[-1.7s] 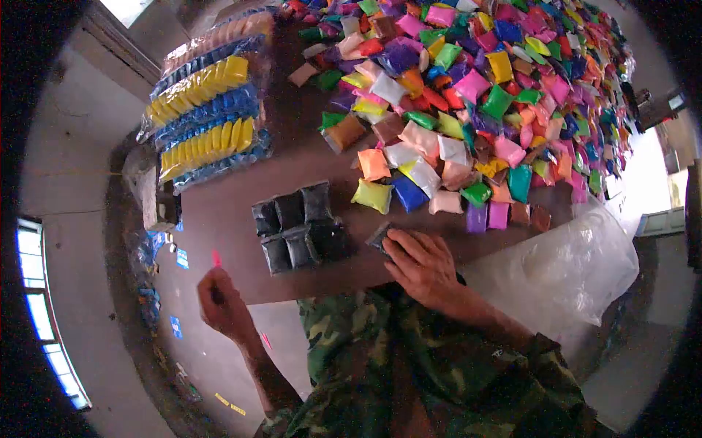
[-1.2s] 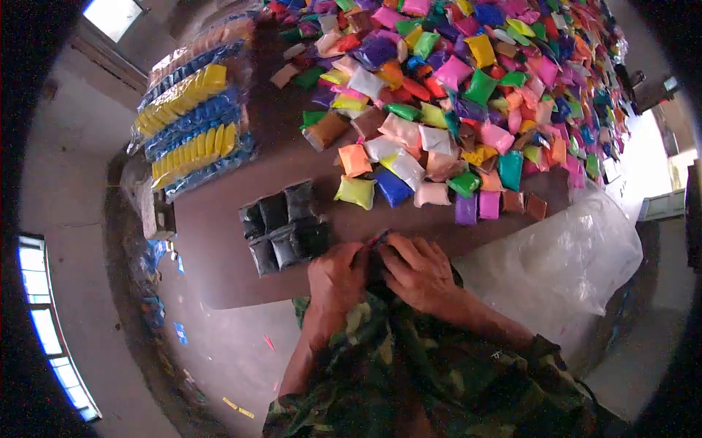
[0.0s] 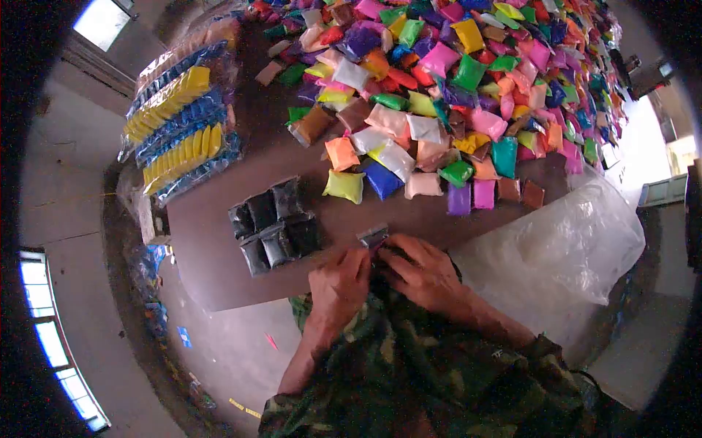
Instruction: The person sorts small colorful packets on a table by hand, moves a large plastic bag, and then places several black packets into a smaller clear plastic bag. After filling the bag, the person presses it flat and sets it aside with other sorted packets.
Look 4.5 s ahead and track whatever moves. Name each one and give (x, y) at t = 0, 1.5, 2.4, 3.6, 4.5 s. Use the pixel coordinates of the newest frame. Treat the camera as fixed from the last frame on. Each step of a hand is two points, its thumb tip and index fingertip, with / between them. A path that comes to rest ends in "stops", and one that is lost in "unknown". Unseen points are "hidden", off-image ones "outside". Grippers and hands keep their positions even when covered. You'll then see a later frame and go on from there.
small pink plastic tool: (372, 251) (358, 251) (261, 284) (202, 258) hidden
black packet: (375, 240) (374, 243) (302, 242) (293, 251) (293, 251)
left hand: (364, 252)/(360, 256) (352, 265)/(349, 267) (271, 294)/(266, 295) (208, 265)/(207, 263) (267, 151)/(275, 145)
right hand: (390, 275)/(385, 253) (381, 276)/(380, 254) (320, 265)/(306, 245) (350, 252)/(342, 235) (365, 240)/(360, 231)

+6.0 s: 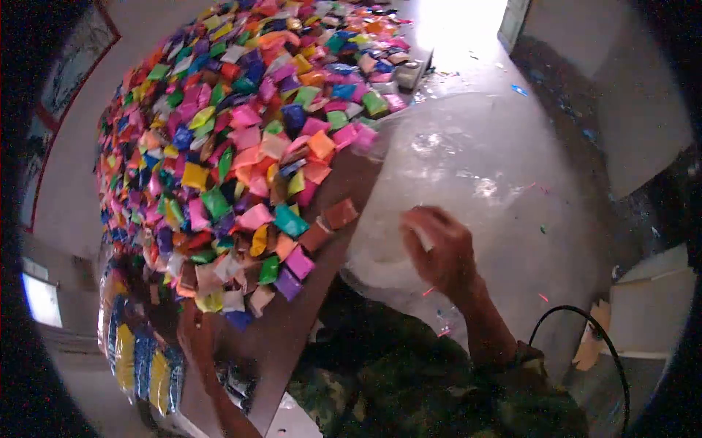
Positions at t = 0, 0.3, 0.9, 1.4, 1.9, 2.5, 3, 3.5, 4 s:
small clear plastic bag: hidden hidden (462, 163) (399, 244) (337, 301) (338, 359) (329, 403) (328, 399) (316, 389)
large translucent plastic bag: (433, 186) (433, 186) (418, 227) (434, 201) stops
left hand: (205, 314)/(196, 309) (235, 324)/(227, 319) (294, 339)/(286, 336) (374, 316)/(328, 274) (347, 354)/(322, 335) (318, 384)/(282, 355) (285, 417)/(266, 394) (255, 400)/(253, 386) (246, 401)/(246, 387)
right hand: (405, 232)/(408, 219) (439, 197)/(457, 191) (504, 147)/(500, 145) (490, 205)/(465, 199) (380, 264)/(365, 239) (343, 332)/(334, 310) (334, 373)/(318, 358) (342, 377)/(329, 358) (353, 370)/(341, 356)

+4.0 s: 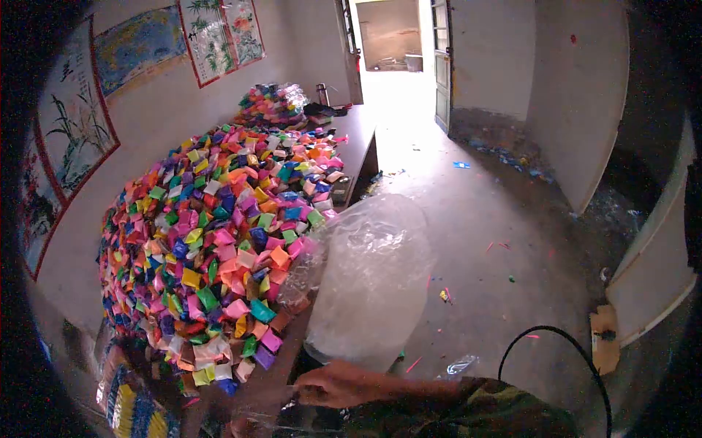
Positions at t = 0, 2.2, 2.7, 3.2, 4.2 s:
small clear plastic bag: (280, 414) hidden hidden (274, 399) (267, 419)

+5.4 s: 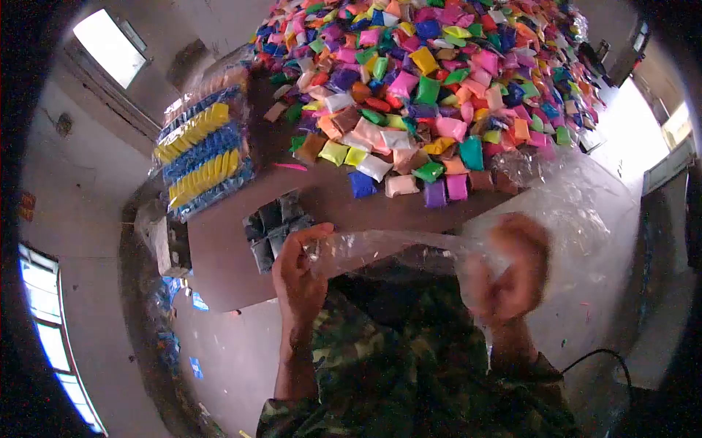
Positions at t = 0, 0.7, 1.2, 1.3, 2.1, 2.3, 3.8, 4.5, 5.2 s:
small clear plastic bag: (389, 250) (397, 242) (397, 276) (390, 265) (374, 299) (375, 302) (335, 289) (371, 235) (376, 192)
left hand: (329, 248)/(323, 232) (353, 259)/(351, 252) (387, 308)/(354, 264) (372, 313)/(342, 262) (347, 292)/(350, 278) (348, 293)/(347, 279) (254, 262)/(274, 266) (387, 286)/(372, 268) (322, 235)/(304, 209)
right hand: (464, 255)/(483, 232) (381, 280)/(379, 255) (388, 313)/(372, 276) (378, 314)/(370, 272) (379, 291)/(362, 284) (390, 284)/(371, 281) (411, 301)/(400, 288) (420, 251)/(423, 244) (417, 196)/(423, 196)

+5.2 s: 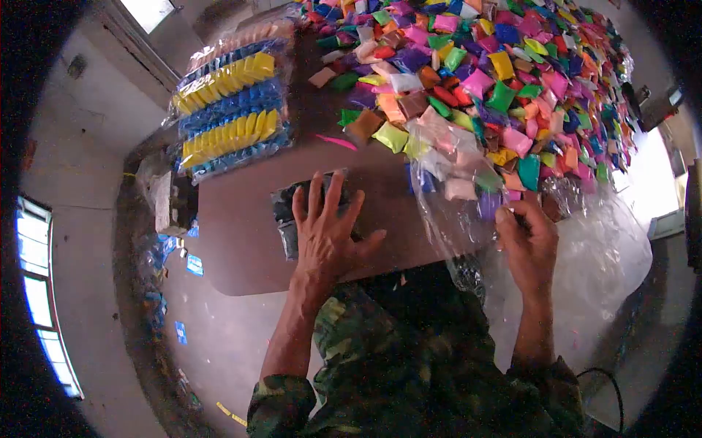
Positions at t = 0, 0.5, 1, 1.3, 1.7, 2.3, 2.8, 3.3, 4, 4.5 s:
group of black packets: (302, 208) (276, 211) (263, 214) (264, 219) stops
small clear plastic bag: (452, 197) (421, 200) (400, 194) (390, 189) (386, 196) (373, 214) (369, 211) (370, 205) (379, 184) (368, 200)
left hand: (375, 230)/(358, 197) (317, 234)/(307, 209) (281, 239)/(261, 215) (361, 273)/(345, 243) (400, 272)/(401, 257) (408, 271)/(415, 257) (411, 264)/(421, 249) (416, 253)/(419, 229) (417, 263)/(422, 240) (399, 254)/(395, 225)
right hand: (497, 213)/(500, 213) (457, 197)/(461, 197) (426, 172)/(429, 176) (415, 175)/(420, 175) (423, 166)/(428, 155) (448, 274)/(460, 213) (421, 252)/(439, 217) (445, 223)/(434, 211) stops

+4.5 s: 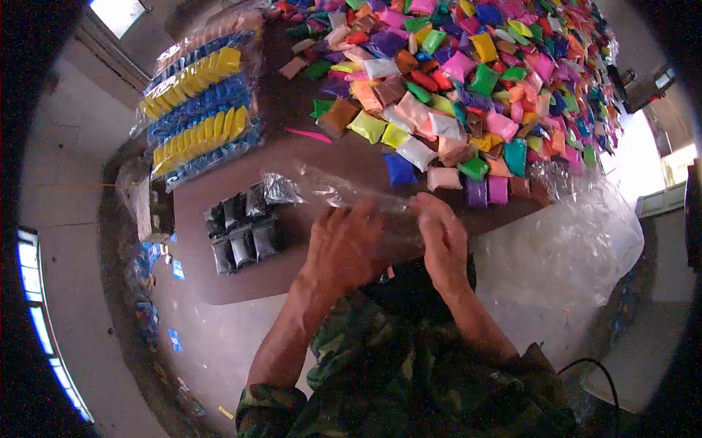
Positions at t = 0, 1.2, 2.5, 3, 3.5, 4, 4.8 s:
black packet: (267, 238) (271, 236) (361, 219) (399, 203) (403, 214) (400, 227) (403, 228)
small clear plastic bag: (346, 197) (352, 190) (359, 193) (371, 169) (371, 169) (371, 174) (358, 175)
left hand: (383, 252)/(376, 221) (276, 246)/(264, 232) (377, 221)/(355, 201) (410, 210)/(386, 187) (413, 228)/(403, 197) (397, 234)/(404, 206) (409, 237)/(413, 214)
right hand: (428, 212)/(419, 199) (424, 211)/(420, 194) (413, 217)/(414, 196) (416, 224)/(418, 194) (425, 218)/(422, 192) (421, 219)/(421, 194) (417, 222)/(418, 199)

